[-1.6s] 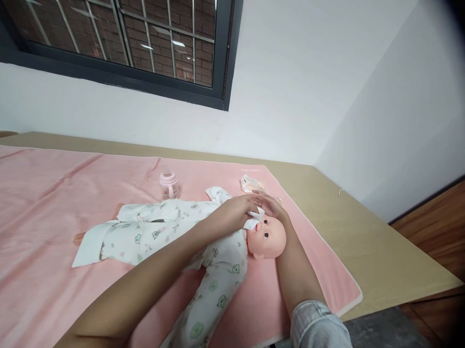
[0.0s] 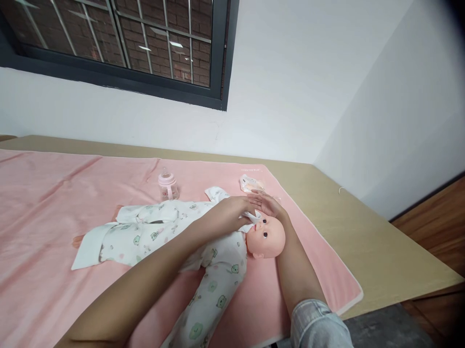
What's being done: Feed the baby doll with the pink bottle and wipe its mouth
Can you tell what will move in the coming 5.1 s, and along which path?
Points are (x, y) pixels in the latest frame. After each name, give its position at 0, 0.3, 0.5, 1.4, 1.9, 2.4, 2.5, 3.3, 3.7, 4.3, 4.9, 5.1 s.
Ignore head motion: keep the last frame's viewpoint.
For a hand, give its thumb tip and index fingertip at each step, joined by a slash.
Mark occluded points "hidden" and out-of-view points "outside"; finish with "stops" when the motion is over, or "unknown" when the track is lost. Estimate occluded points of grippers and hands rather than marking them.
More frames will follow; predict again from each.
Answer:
white wipe: (251, 220) (250, 223) (251, 226) (249, 217) (252, 214) (255, 216) (256, 217) (258, 221) (246, 196) (233, 189) (258, 179) (256, 177)
left hand: (248, 219)/(254, 224) (246, 222)/(252, 224) (248, 225)/(252, 229) (245, 217)/(251, 222) (245, 216)/(254, 218) (248, 216)/(260, 221) (249, 217)/(261, 222) (254, 223)/(260, 226) (245, 202)/(251, 204) (226, 192)/(229, 198) (168, 166)/(173, 165) (169, 168)/(173, 165)
right hand: (258, 194)/(253, 191) (258, 194)/(253, 191) (258, 194)/(253, 191) (259, 194)/(253, 191) (258, 195)/(253, 191) (258, 194)/(253, 191) (258, 194)/(252, 191) (258, 194)/(253, 191) (260, 193)/(254, 191) (243, 199)/(239, 205) (258, 176)/(259, 176) (258, 178)/(256, 172)

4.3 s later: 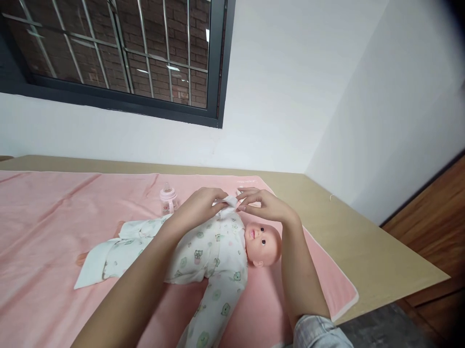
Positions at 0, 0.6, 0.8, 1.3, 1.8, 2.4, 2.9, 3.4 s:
white wipe: (232, 201) (254, 190) (252, 189) (254, 193) (254, 193) (254, 193) (254, 193) hidden
pink baby bottle: (169, 200) (169, 200) (169, 200) (169, 200) (168, 201) (171, 200) (184, 177) (225, 200)
clear bottle cap: hidden (269, 209) (269, 209) (269, 209) (271, 212) (272, 209) (279, 201) (253, 187)
left hand: (227, 204)/(229, 209) (174, 183)/(177, 181) (174, 184)/(177, 181) (165, 180)/(158, 169) (165, 205)/(167, 186) (169, 207)/(170, 193) (191, 184)/(188, 167) (222, 212)/(231, 180)
right hand: (242, 209)/(239, 215) (254, 188)/(255, 187) (254, 189)/(252, 184) (265, 192)/(261, 188) (274, 204)/(279, 200) (269, 204)/(274, 201) (271, 200)/(281, 193) (247, 197)/(263, 171)

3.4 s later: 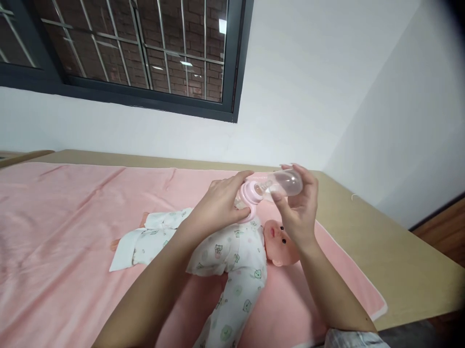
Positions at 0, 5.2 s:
pink baby bottle: (247, 195) (295, 200)
clear bottle cap: (288, 183) (300, 189)
right hand: (273, 193)/(292, 166) (307, 196)/(314, 192)

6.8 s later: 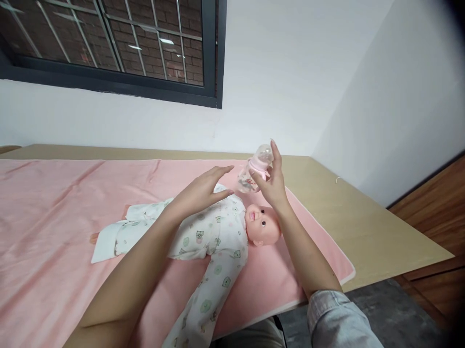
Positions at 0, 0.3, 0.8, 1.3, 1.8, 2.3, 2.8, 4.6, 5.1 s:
pink baby bottle: (254, 172) (235, 180) (223, 175) (183, 170) (177, 180) (175, 184) stops
clear bottle cap: (264, 155) (244, 165) (269, 159) (279, 186) (275, 190) stops
left hand: (236, 192)/(236, 169) (236, 194)/(238, 164) (224, 185)/(227, 167) (189, 177)/(183, 162) (182, 187)/(176, 173) (176, 192)/(172, 178) (184, 177)/(164, 159) (277, 191)/(278, 207) (280, 193)/(276, 211)
right hand: (253, 170)/(274, 141) (232, 186)/(252, 150) (261, 167)/(279, 143) (272, 185)/(280, 178) (273, 185)/(280, 182) stops

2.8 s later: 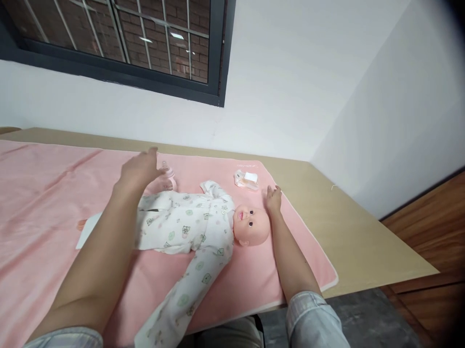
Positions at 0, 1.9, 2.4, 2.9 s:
left hand: (177, 172)/(159, 153) (267, 194)/(267, 210) (269, 195)/(265, 213) (209, 154)/(207, 169)

